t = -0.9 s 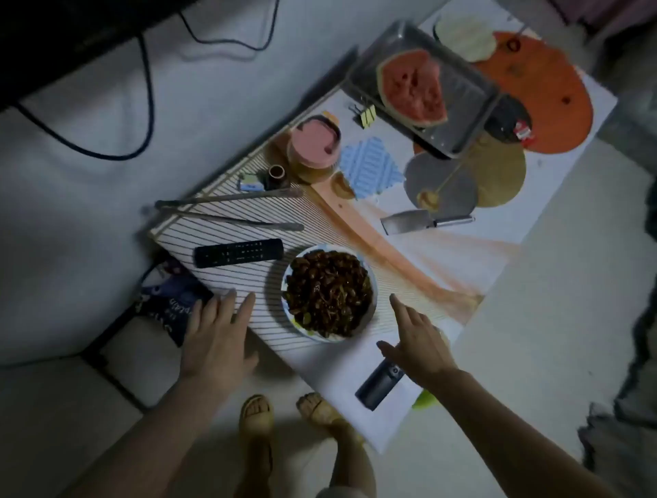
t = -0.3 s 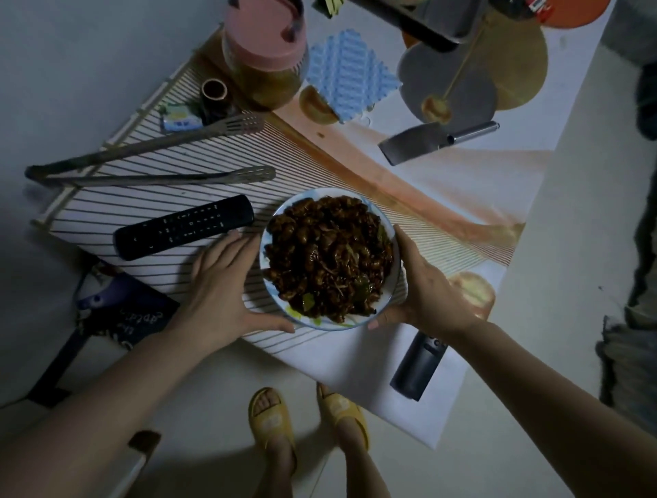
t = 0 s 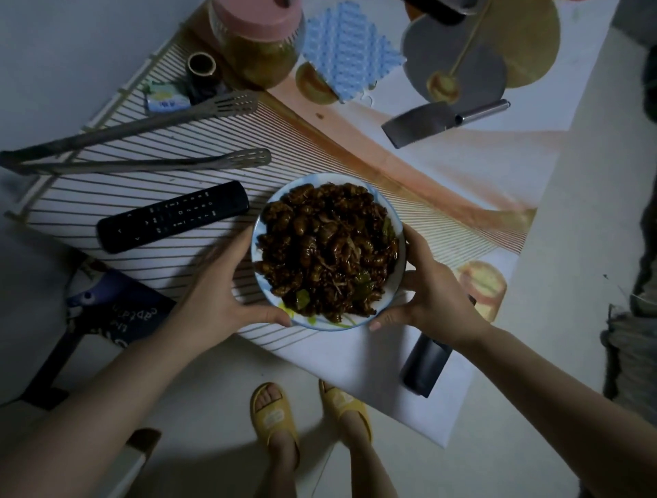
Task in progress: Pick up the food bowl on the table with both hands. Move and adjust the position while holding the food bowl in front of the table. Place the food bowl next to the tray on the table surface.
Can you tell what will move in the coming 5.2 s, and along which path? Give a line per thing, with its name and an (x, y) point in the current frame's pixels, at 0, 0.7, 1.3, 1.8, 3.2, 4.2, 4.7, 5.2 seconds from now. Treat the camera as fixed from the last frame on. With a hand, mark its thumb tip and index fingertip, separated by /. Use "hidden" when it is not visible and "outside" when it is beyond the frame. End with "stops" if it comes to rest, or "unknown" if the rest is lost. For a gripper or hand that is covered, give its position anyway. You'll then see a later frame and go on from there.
white blue-rimmed bowl of dark food: (328, 252) (560, 220) hidden hidden outside outside outside outside
left hand: (304, 332)/(283, 217) outside/(368, 85) unknown
right hand: (366, 332)/(388, 222) (590, 430)/outside unknown

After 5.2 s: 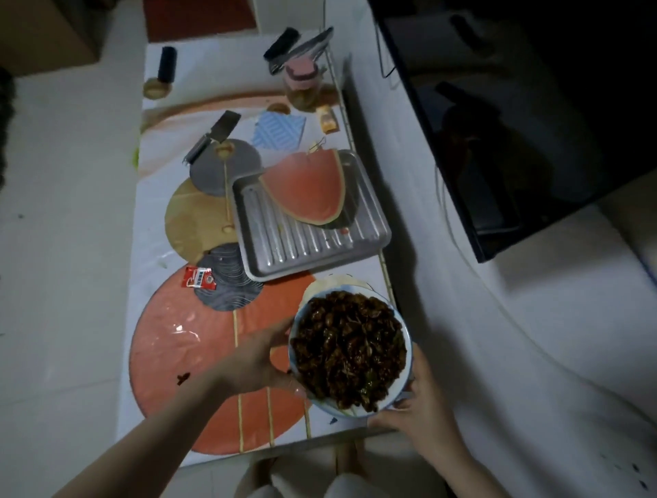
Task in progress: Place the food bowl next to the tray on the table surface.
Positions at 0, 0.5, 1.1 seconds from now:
white blue-rimmed bowl of dark food: (350, 351) (346, 318) (345, 316)
left hand: (307, 390)/(312, 311) (325, 357)/(316, 305) (327, 366)/(312, 304)
right hand: (365, 420)/(392, 340) (367, 367)/(373, 301) (367, 357)/(383, 292)

